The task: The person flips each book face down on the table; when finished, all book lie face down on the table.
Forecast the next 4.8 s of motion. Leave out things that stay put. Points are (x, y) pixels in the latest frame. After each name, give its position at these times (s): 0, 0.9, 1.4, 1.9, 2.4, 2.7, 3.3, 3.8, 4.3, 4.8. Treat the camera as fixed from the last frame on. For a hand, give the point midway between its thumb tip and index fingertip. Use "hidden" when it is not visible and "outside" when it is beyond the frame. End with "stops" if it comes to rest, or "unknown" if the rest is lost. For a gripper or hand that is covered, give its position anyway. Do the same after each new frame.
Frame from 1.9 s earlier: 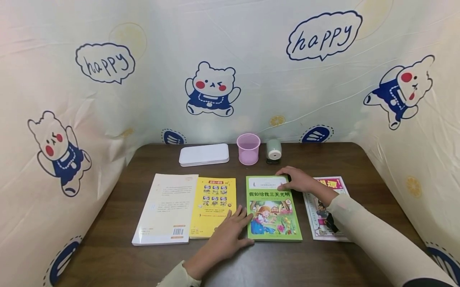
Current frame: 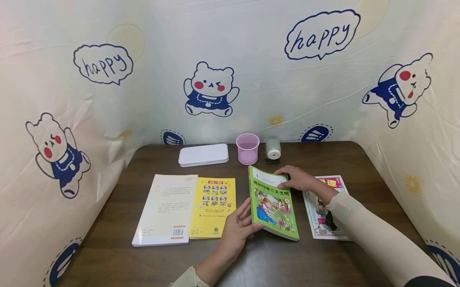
green book: (272, 202) (270, 200) (264, 198) (255, 195) (251, 191) (251, 191) (254, 196) (256, 200) (260, 204) (263, 207)
left hand: (251, 210) (252, 210) (252, 209) (253, 211) (256, 213) (262, 217) (268, 219) (271, 219) (273, 227) (266, 234)
right hand: (269, 180) (253, 170) (246, 162) (243, 157) (245, 157) (250, 159) (258, 165) (263, 169) (266, 175) (270, 179)

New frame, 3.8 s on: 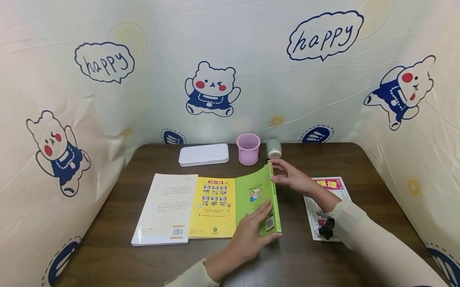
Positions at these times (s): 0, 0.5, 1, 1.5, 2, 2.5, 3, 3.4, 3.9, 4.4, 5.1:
green book: (257, 201) (260, 204) (263, 208) stops
left hand: (272, 220) (274, 228) (266, 235) stops
right hand: (264, 169) (267, 175) (271, 180) (272, 182) (271, 184) (271, 184) (272, 183) (280, 182) (296, 180) (310, 181) (318, 182)

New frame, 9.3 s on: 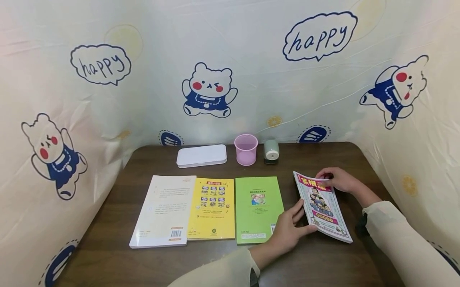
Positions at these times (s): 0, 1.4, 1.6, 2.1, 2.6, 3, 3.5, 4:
white book with magenta title: (321, 205) (318, 202) (317, 202) (312, 199) (306, 196) (304, 196) (305, 197) (310, 198)
right hand: (310, 181) (299, 173) (298, 170) (297, 165) (296, 161) (295, 160) (298, 161) (303, 161)

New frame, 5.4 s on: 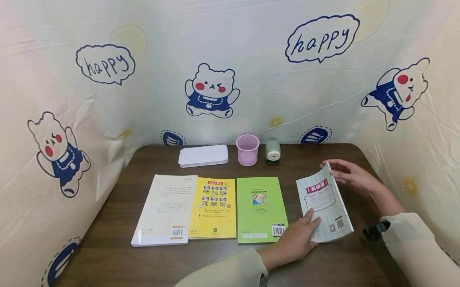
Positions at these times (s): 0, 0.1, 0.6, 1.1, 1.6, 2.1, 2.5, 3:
white book with magenta title: (323, 204) (324, 205) (328, 208) (327, 209) (320, 210) (312, 208) stops
left hand: (314, 231) (314, 232) (313, 235) (312, 235) (307, 234) (297, 233) (294, 232) unknown
right hand: (320, 168) (322, 169) (327, 175) (330, 178) (323, 183) (314, 182) (309, 182) (309, 182)

